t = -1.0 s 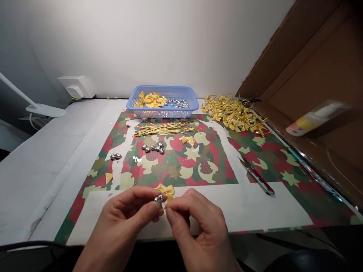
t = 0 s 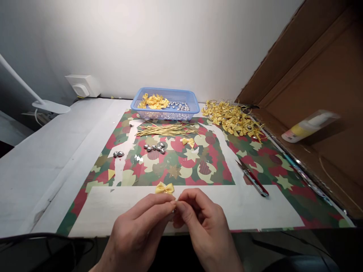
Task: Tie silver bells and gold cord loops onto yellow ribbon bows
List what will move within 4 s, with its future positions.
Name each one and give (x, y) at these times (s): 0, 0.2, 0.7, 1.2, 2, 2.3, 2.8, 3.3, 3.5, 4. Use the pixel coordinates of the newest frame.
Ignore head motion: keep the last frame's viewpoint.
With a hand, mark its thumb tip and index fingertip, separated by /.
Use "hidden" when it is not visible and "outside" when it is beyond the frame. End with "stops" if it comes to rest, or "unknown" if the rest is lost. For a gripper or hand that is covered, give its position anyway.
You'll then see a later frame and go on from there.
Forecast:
yellow ribbon bow: (165, 188) (165, 188) (165, 188) (181, 196) (187, 215) (194, 220) (175, 208) (166, 206) (163, 203) (162, 206)
silver bell: (162, 200) (162, 200) (162, 200) (177, 197) (189, 230) (194, 235) (169, 221) (162, 214) (160, 211) (160, 212)
sewing needle with thread: hidden hidden (209, 189) (206, 189) hidden hidden hidden hidden (166, 212) (166, 215)
left hand: (163, 214)/(184, 209) (163, 214)/(182, 210) (160, 198)/(166, 193) (172, 193)/(182, 185) (195, 230)/(202, 184) (195, 220)/(195, 223) (169, 203)/(168, 209) (164, 202)/(163, 204) (160, 202)/(157, 200) (159, 206)/(155, 202)
right hand: (178, 199)/(175, 209) (182, 197)/(177, 209) (220, 180)/(209, 189) (212, 176)/(204, 184) (243, 169)/(239, 187) (270, 173)/(266, 192) (214, 214)/(206, 223) (187, 214)/(168, 210) (191, 218)/(169, 210) (186, 215)/(170, 218)

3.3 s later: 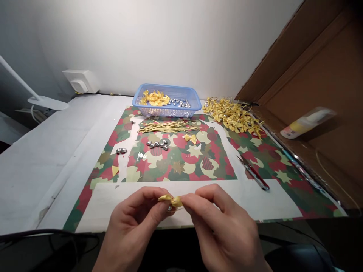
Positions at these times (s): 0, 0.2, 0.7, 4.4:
left hand: (172, 196)/(171, 198) (167, 197)/(165, 195) (166, 200)/(163, 197) unknown
right hand: (196, 207)/(177, 203) (200, 210)/(178, 203) (196, 207)/(179, 210) (177, 212)/(179, 203)

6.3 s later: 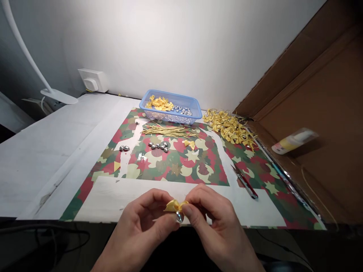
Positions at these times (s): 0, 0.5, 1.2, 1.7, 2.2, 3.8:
yellow ribbon bow: (177, 206) (178, 210) (175, 223) (173, 202) (179, 202) (169, 186)
silver bell: (179, 217) (178, 219) (174, 213) (171, 210) hidden (167, 192)
left hand: (180, 208)/(178, 205) (181, 217)/(180, 192) (179, 206)/(185, 196) (174, 199)/(174, 187) (173, 199)/(180, 199) (172, 121)/(171, 117)
right hand: (186, 203)/(189, 220) (184, 200)/(188, 223) (181, 207)/(182, 220) (195, 194)/(184, 199) (247, 187)/(247, 181) (198, 181)/(187, 170)

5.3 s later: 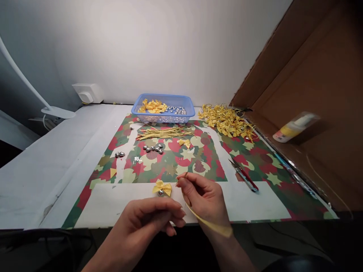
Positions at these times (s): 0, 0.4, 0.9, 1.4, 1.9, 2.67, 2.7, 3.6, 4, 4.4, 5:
gold cord: (200, 218) (172, 206) (173, 208) (180, 217) (176, 207) (167, 213) (168, 213) (167, 218) (166, 218) (169, 218) (169, 217)
left hand: (174, 208)/(184, 211) (158, 208)/(180, 206) (157, 218)/(177, 215) (175, 224)/(189, 230) (176, 209)/(174, 229) (168, 212)/(169, 232) (169, 212)/(169, 232) (167, 210)/(169, 228) (169, 213)/(169, 228) (165, 215)/(167, 205) (168, 212)/(168, 230)
right hand: (179, 176)/(175, 180) (177, 173)/(173, 183) (174, 176)/(172, 185) (175, 175)/(173, 187) (188, 201)/(173, 191) (178, 214)/(166, 198) (178, 214)/(166, 198) (179, 213)/(164, 215) (182, 210)/(166, 215) (181, 207)/(171, 217) (178, 204)/(170, 213)

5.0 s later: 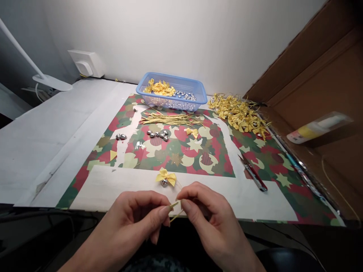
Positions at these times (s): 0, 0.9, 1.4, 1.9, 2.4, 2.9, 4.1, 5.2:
yellow ribbon bow: (166, 177) (166, 177) (166, 177) (166, 177) (166, 177) (166, 177) (166, 177) (165, 193)
gold cord: (175, 210) (172, 201) (171, 214) (174, 219) (172, 217) (171, 211) (163, 195) (159, 213)
left hand: (174, 204)/(172, 223) (168, 199)/(172, 217) (173, 204)/(173, 217) (172, 211)/(170, 228) (169, 212)/(169, 227) (173, 206)/(175, 205) (162, 184)/(164, 191) (159, 193)/(163, 210)
right hand: (185, 197)/(176, 206) (183, 195)/(171, 201) (176, 201)/(171, 212) (176, 200)/(176, 217) (176, 207)/(174, 220) (178, 202)/(175, 216) (178, 175)/(172, 182) (169, 196)/(163, 203)

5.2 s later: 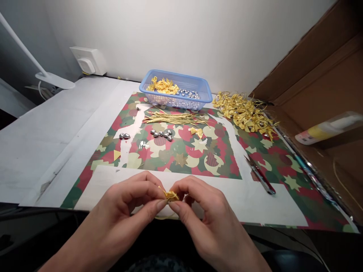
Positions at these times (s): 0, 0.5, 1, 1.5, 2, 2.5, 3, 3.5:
yellow ribbon bow: (171, 196) (169, 196) (166, 193) (167, 192) (168, 194) (169, 189) (163, 189) (165, 191)
gold cord: (166, 217) (166, 210) (166, 212) (167, 208) (170, 209) (177, 199) (178, 192) (170, 205)
left hand: (165, 195)/(169, 214) (159, 198)/(169, 207) (164, 191)/(171, 192) (154, 196)/(165, 189) (167, 189)/(169, 202) (165, 190)/(164, 202) (163, 188)/(162, 195) (168, 187)/(167, 195)
right hand: (176, 199)/(169, 207) (177, 194)/(169, 204) (173, 190)/(164, 197) (174, 191)/(168, 199) (174, 189)/(168, 199) (203, 164)/(191, 151) unknown

